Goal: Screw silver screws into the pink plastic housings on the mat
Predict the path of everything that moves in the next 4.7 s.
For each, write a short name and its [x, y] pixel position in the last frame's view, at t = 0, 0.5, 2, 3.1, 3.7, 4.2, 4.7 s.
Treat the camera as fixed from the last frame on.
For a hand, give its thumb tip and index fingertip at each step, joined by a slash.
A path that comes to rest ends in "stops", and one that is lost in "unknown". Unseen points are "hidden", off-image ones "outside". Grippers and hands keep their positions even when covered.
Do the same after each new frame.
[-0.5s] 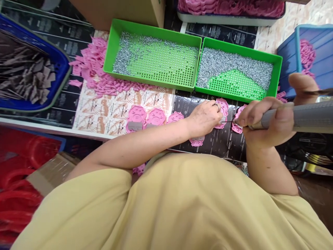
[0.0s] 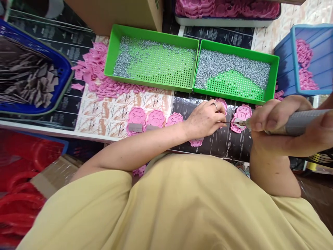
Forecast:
grey electric screwdriver: [297, 123] [294, 120] hidden [292, 113] [311, 52] [307, 54] [304, 95]
pink plastic housing: [221, 111] [220, 115] [227, 109] [223, 114] [228, 110] [228, 112] [226, 116]
left hand: [225, 124]/[222, 123] [218, 126]/[221, 113] [218, 128]/[221, 117] [220, 128]/[222, 115] [222, 128]/[223, 116] [222, 128]/[231, 118] [222, 127]/[230, 119]
right hand: outside/[280, 132] [283, 108]/[303, 90] unknown

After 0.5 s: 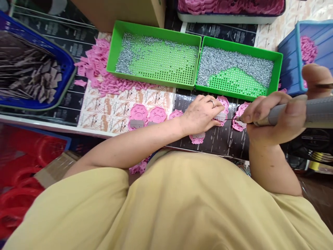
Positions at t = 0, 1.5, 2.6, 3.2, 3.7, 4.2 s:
grey electric screwdriver: [298, 114] hidden [296, 107] [316, 47] [312, 49] [308, 89]
pink plastic housing: [222, 111] [229, 105] [225, 110] [230, 106] [230, 108] [228, 112]
left hand: [220, 124]/[223, 111] [220, 126]/[222, 115] [222, 126]/[223, 113] [223, 126]/[224, 114] [223, 126]/[233, 116] [224, 126]/[231, 118]

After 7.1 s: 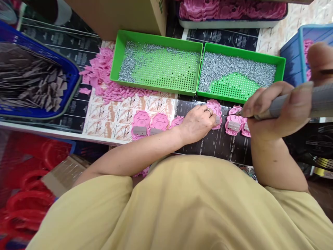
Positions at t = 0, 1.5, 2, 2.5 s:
grey electric screwdriver: [298, 103] [298, 43] [298, 42] [289, 109]
right hand: [306, 91]/[276, 98] [276, 32]/[281, 16] [270, 35]/[273, 26] [268, 101]/[293, 61]

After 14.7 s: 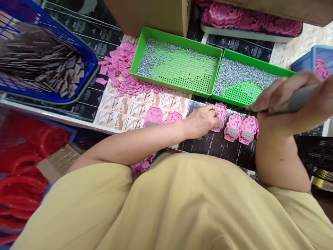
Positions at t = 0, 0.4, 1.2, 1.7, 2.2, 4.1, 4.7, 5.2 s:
grey electric screwdriver: [298, 100] [294, 120] [308, 107] [302, 45] hidden hidden [289, 126] [289, 110]
left hand: [212, 121]/[211, 122] [211, 121]/[211, 122] [211, 121]/[211, 122] [216, 122]/[215, 119] [213, 128]/[215, 116] [218, 112]/[215, 112] [220, 121]/[218, 121] [215, 130]/[217, 124]
right hand: [321, 65]/[283, 65] [271, 115]/[298, 88] [278, 101]/[278, 74] [280, 33]/[288, 27] unknown

